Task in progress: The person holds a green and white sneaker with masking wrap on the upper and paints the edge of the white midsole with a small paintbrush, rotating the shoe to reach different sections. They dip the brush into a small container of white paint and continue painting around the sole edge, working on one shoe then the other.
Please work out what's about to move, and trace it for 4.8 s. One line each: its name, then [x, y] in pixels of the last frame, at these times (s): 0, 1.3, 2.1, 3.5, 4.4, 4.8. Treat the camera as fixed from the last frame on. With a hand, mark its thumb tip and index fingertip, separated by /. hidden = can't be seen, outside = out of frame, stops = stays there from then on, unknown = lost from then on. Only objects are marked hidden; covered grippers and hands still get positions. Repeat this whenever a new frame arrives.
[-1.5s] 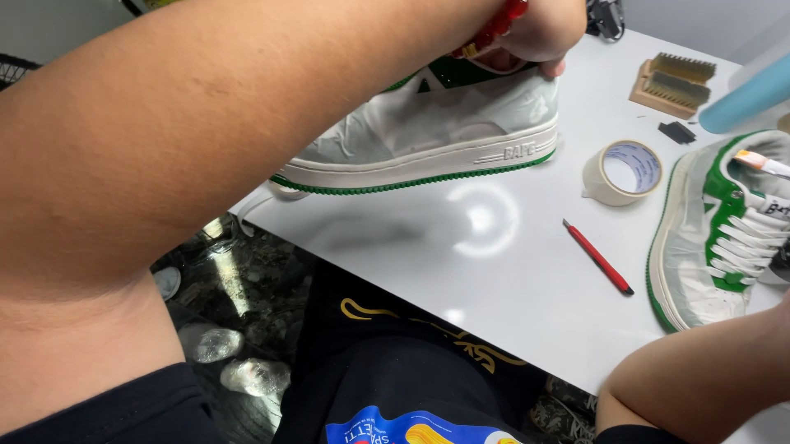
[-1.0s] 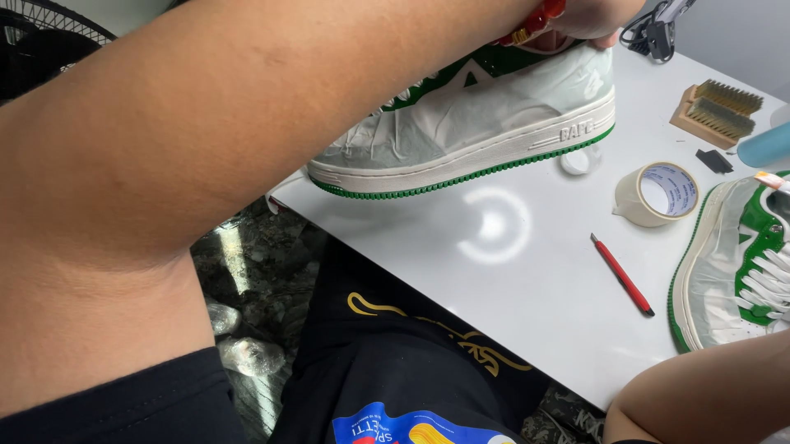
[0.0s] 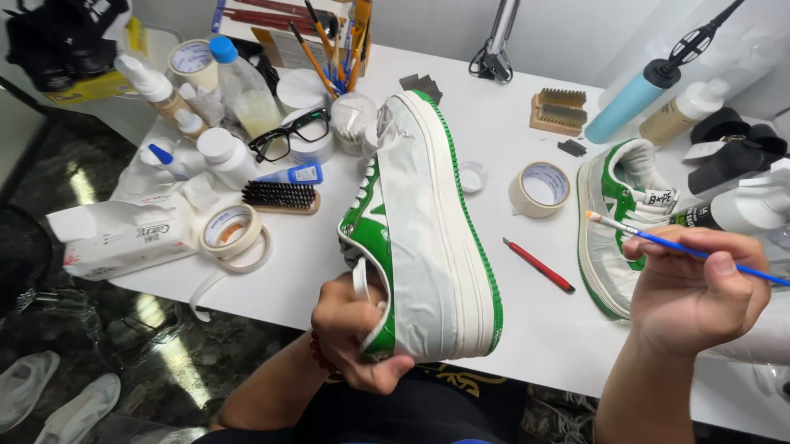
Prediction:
green and white taped sneaker: [420, 241] [373, 218] [357, 223] [359, 235] [353, 237] [353, 240]
small blue paintbrush: [691, 252] [495, 149] [492, 202] [475, 226] [462, 228] [458, 224]
left hand: [404, 353]/[376, 342] [376, 322]/[348, 323] [371, 339]/[337, 338] [371, 369]/[327, 364] [365, 381]/[328, 372] [362, 374]/[330, 373]
right hand: [718, 265]/[681, 256] [487, 148]/[494, 150] [501, 190]/[493, 203] [458, 226]/[459, 221] [444, 232]/[449, 214] [434, 224]/[444, 207]

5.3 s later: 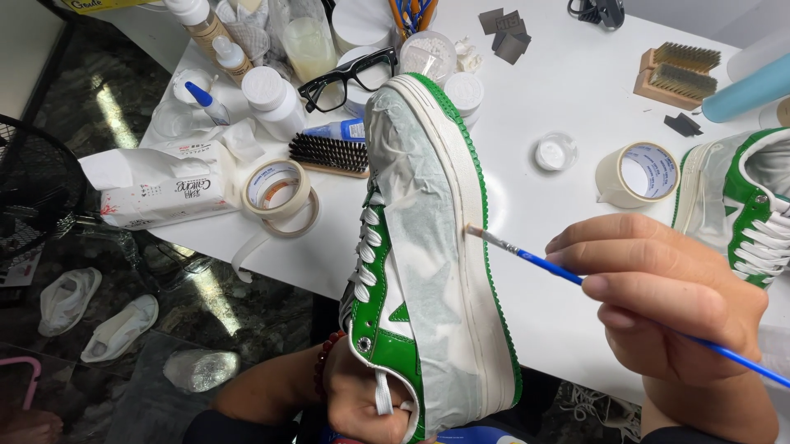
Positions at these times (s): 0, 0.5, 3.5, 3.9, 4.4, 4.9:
small blue paintbrush: [623, 296] [625, 260] [638, 253] [623, 311] [638, 332] [645, 324]
left hand: [413, 396]/[378, 407] [411, 399]/[376, 411] [410, 404]/[400, 407] [411, 380]/[402, 387] [404, 374]/[383, 385] [425, 403]/[381, 398]
right hand: [596, 280]/[602, 260] [609, 240]/[610, 235] [576, 201]/[574, 209] [564, 262]/[562, 265] [570, 287]/[572, 282] [583, 314]/[581, 313]

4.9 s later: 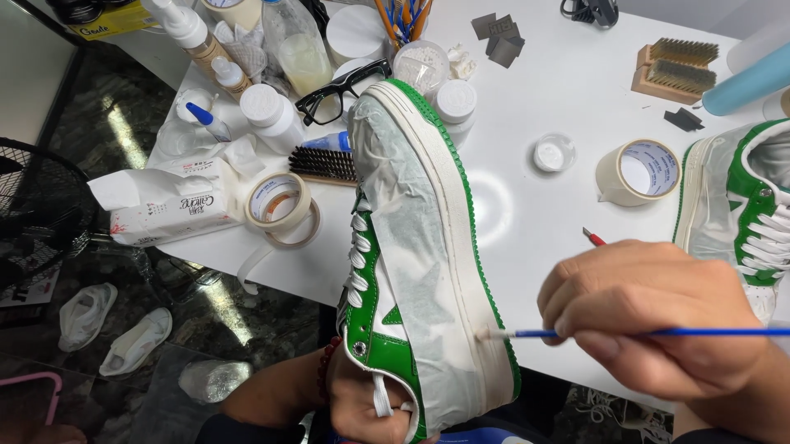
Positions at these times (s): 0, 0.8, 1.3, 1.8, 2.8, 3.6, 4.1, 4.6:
green and white taped sneaker: [422, 265] [442, 274] [442, 273] [454, 276] [471, 268] hidden hidden [475, 256]
small blue paintbrush: [632, 332] [641, 196] [637, 165] [647, 121] [776, 121] outside outside outside
left hand: [427, 414]/[384, 410] [417, 397]/[401, 403] [418, 406]/[403, 410] [430, 405]/[428, 403] [423, 397]/[441, 384] unknown
right hand: [572, 323]/[569, 323] [629, 172]/[606, 166] [629, 150]/[602, 143] [621, 103]/[603, 102] outside outside outside outside

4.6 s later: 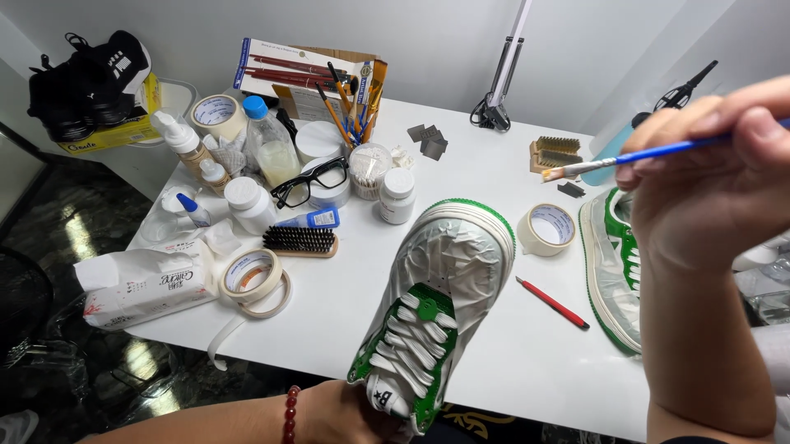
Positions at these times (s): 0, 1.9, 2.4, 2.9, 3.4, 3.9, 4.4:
green and white taped sneaker: [434, 311] hidden hidden [345, 349] [332, 345] [337, 343] [308, 313]
small blue paintbrush: [673, 149] [572, 305] [547, 305] [552, 311] [539, 317] [533, 324] [550, 294]
right hand: [740, 136]/[690, 163] [572, 303]/[546, 285] [558, 307]/[531, 290] [543, 307]/[523, 298] [534, 314]/[508, 301] [533, 316]/[510, 302] [566, 295]/[543, 272]

